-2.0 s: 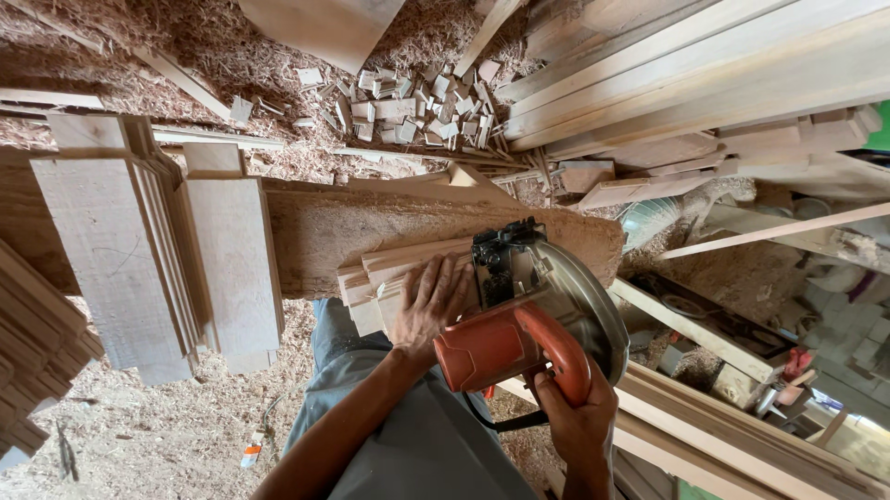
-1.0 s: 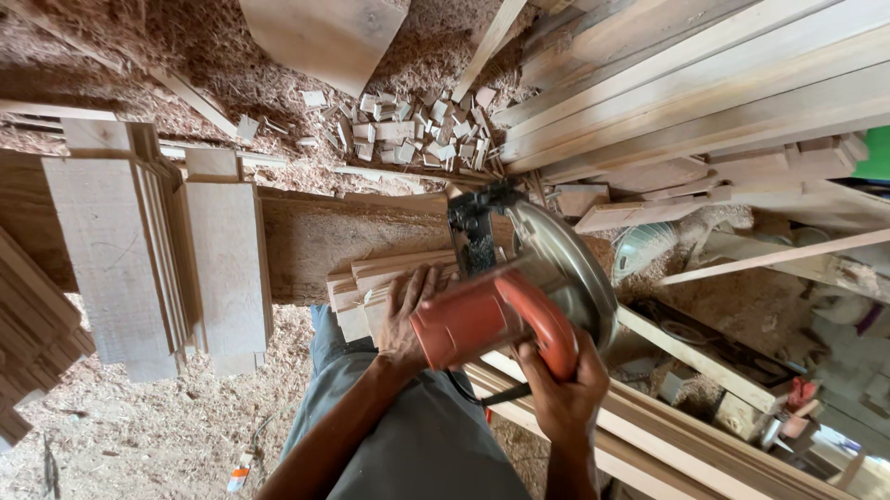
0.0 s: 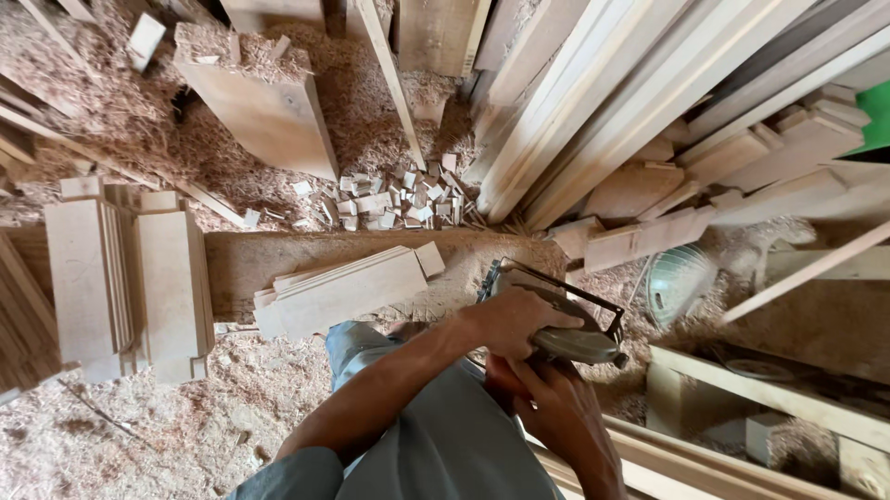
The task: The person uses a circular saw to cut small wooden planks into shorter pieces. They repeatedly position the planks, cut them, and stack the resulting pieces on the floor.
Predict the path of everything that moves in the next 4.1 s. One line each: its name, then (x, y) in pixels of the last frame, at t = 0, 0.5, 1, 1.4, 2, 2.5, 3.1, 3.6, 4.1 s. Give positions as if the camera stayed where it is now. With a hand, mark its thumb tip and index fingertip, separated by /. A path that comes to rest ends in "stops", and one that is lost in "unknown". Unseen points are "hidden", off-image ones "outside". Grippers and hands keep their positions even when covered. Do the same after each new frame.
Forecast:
red circular saw: (549, 326) (548, 309) (538, 301) (538, 310) (519, 325) (511, 328) (517, 320) (527, 327) (534, 342)
short wooden plank with tenon ends: (348, 294) (348, 294) (345, 303) (345, 299) (220, 353) (201, 364) (151, 308) (173, 298) (173, 298)
short wooden plank with tenon ends: hidden hidden hidden hidden (327, 312) (327, 312) (327, 312) (327, 312) (352, 295)
left hand: (526, 348)/(585, 324) (502, 329)/(537, 287) (431, 308)/(421, 261) (399, 322)/(405, 297) (178, 345)/(241, 309) (209, 352)/(183, 338) (199, 313)/(135, 298) (239, 287)/(194, 266) (352, 320)/(345, 264)
right hand: (520, 398)/(506, 351) (490, 380)/(472, 341) (483, 351)/(458, 310) (467, 343)/(456, 295) (451, 360)/(438, 310) (454, 362)/(439, 308) (455, 356)/(446, 309) (476, 361)/(473, 316) (521, 385)/(520, 332)

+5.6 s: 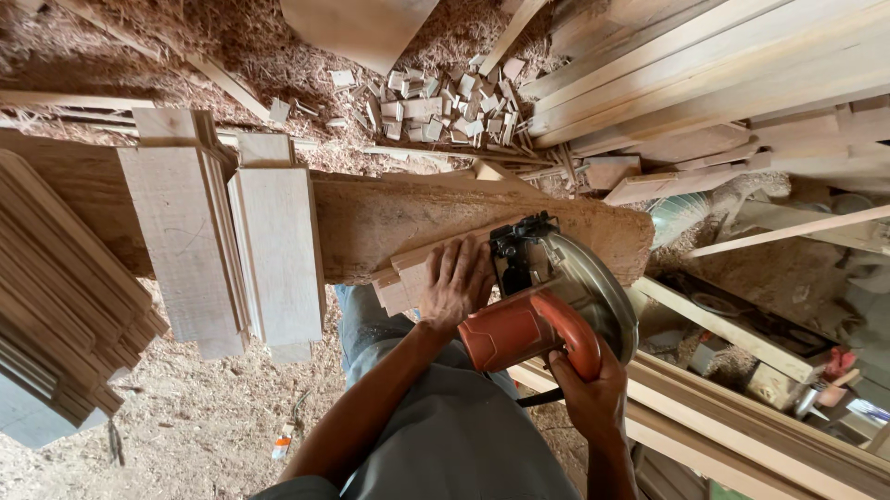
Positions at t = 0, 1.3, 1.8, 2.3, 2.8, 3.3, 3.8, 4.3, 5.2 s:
red circular saw: (549, 306) (548, 289) (544, 271) (563, 281) (641, 347) (595, 322) (561, 296) (606, 338) (557, 296)
short wooden plank with tenon ends: (456, 267) (456, 266) (456, 262) (459, 266) (467, 254) (472, 259) (453, 265) (475, 261) (456, 273)
left hand: (490, 273)/(484, 244) (487, 277)/(486, 244) (488, 292)/(485, 246) (487, 279)/(483, 240) (467, 275)/(459, 240) (482, 283)/(468, 230) (490, 269)/(479, 236) (487, 207)/(466, 174) (498, 276)/(489, 236)
right hand: (556, 355)/(569, 320) (553, 340)/(567, 307) (550, 319)/(563, 286) (573, 329)/(584, 304) (642, 383)/(652, 369) (596, 365)/(606, 341) (566, 341)/(574, 314) (608, 378)/(623, 355) (564, 348)/(574, 312)

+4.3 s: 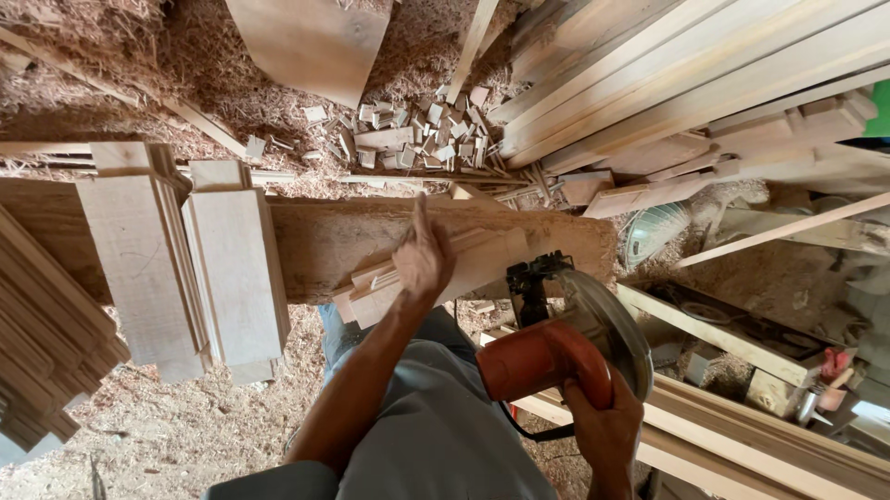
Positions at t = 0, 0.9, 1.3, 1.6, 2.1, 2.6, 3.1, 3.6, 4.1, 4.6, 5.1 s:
red circular saw: (567, 342) (516, 303) (512, 296) (511, 289) (507, 279) (502, 260) (536, 298) (608, 344) (622, 328) (605, 321) (542, 318)
short wooden plank with tenon ends: (438, 275) (421, 288) (420, 286) (419, 286) (421, 286) (415, 284) (420, 280) (432, 258) (416, 260) (430, 265) (427, 270)
left hand: (446, 222)/(425, 192) (462, 288)/(450, 249) (462, 290)/(451, 250) (459, 291)/(450, 251) (455, 301)/(450, 252) (460, 307)/(450, 253) (453, 279)/(442, 247) (456, 283)/(450, 232) (404, 280)/(402, 265) (436, 292)/(425, 234) (451, 289)/(424, 242)
right hand: (571, 381)/(585, 358) (525, 353)/(533, 318) (523, 350)/(530, 311) (523, 342)/(532, 308) (518, 330)/(528, 296) (511, 308)/(519, 280) (547, 345)/(558, 323) (597, 381)/(613, 350) (592, 374)/(603, 338) (586, 366)/(603, 334) (545, 359)/(551, 331)

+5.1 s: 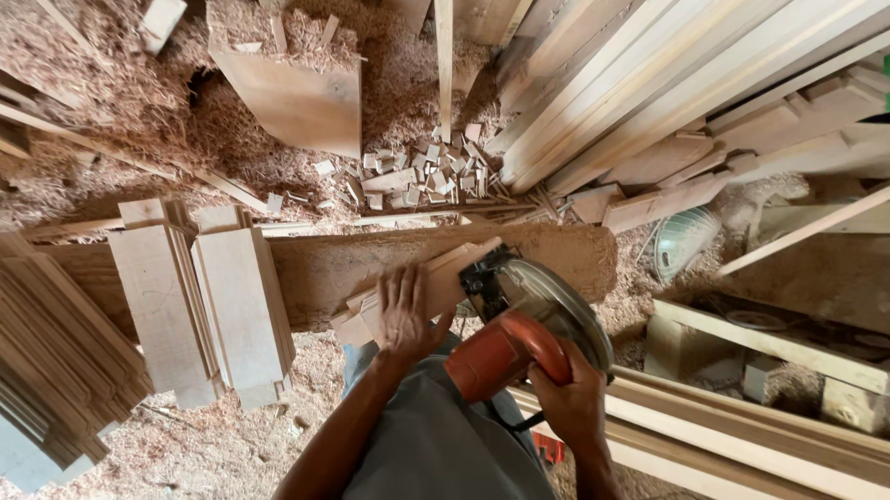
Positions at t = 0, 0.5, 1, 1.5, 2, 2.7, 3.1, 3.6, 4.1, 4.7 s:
red circular saw: (528, 326) (496, 310) (497, 310) (496, 301) (488, 288) (475, 273) (478, 260) (616, 327) (625, 324) (618, 318)
left hand: (448, 308)/(418, 265) (450, 301)/(433, 264) (451, 303)/(434, 268) (453, 303)/(438, 268) (441, 308)/(437, 267) (451, 311)/(434, 265) (450, 311)/(435, 266) (451, 301)/(419, 259) (437, 308)/(428, 281) (429, 310)/(419, 252)
right hand: (534, 366)/(538, 338) (503, 356)/(502, 320) (508, 358)/(514, 335) (508, 350)/(513, 331) (501, 336)/(509, 300) (488, 321)/(497, 285) (502, 308)/(509, 280) (614, 358)/(626, 315) (598, 359)/(589, 314) (602, 360)/(603, 314)

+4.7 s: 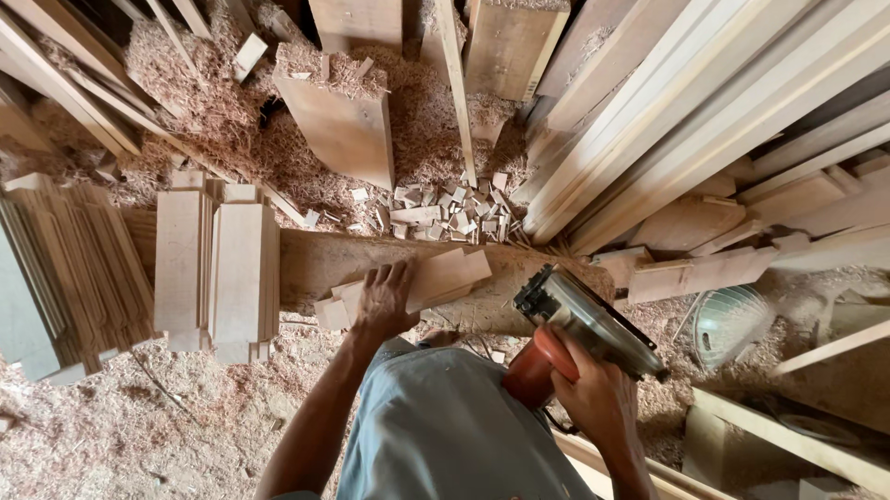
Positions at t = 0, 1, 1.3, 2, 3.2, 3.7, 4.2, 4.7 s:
red circular saw: (577, 333) (464, 307) (463, 305) (463, 297) (435, 255) (489, 307) (575, 334) (597, 314)
left hand: (413, 312)/(409, 255) (434, 307)/(421, 267) (439, 308)/(427, 270) (436, 305)/(426, 269) (438, 312)/(427, 270) (430, 299)/(419, 263) (482, 270)/(457, 226) (455, 298)/(448, 244)
right hand: (557, 373)/(564, 328) (464, 348)/(470, 317) (463, 348)/(475, 318) (464, 341)/(477, 309) (439, 290)/(448, 260) (500, 341)/(517, 313) (554, 375)/(559, 326) (548, 355)/(529, 320)

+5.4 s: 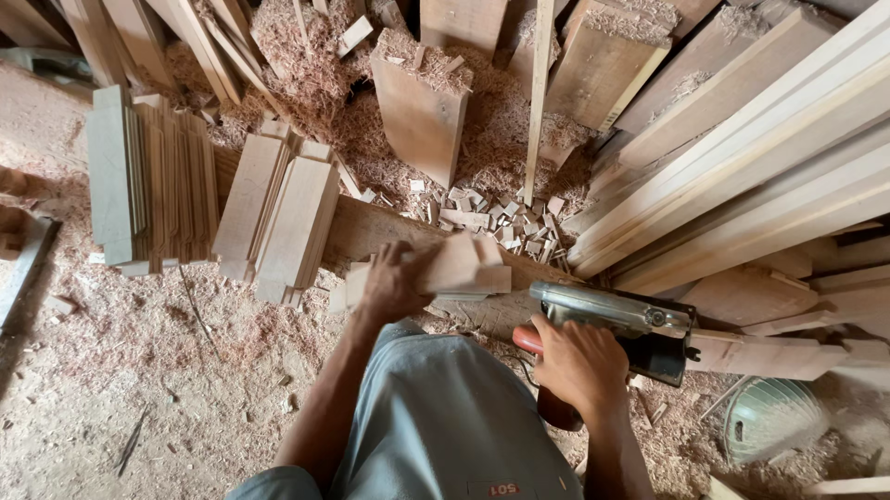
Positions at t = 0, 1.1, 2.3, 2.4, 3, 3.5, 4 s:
red circular saw: (605, 331) (605, 328) (503, 297) (498, 294) (497, 304) (495, 294) (496, 281)
short wooden plank with tenon ends: (424, 268) (426, 268) (433, 272) (432, 273) (431, 288) stops
left hand: (432, 297)/(436, 245) (435, 271)/(438, 229) (464, 284)/(460, 247) (465, 288)/(463, 249) (469, 299)/(466, 261) stops
right hand: (561, 359)/(542, 323) (569, 366)/(551, 342) (485, 326)/(501, 314) (483, 324)/(498, 311) (484, 339)/(502, 326) (485, 331)/(505, 311) (486, 316)/(507, 298)

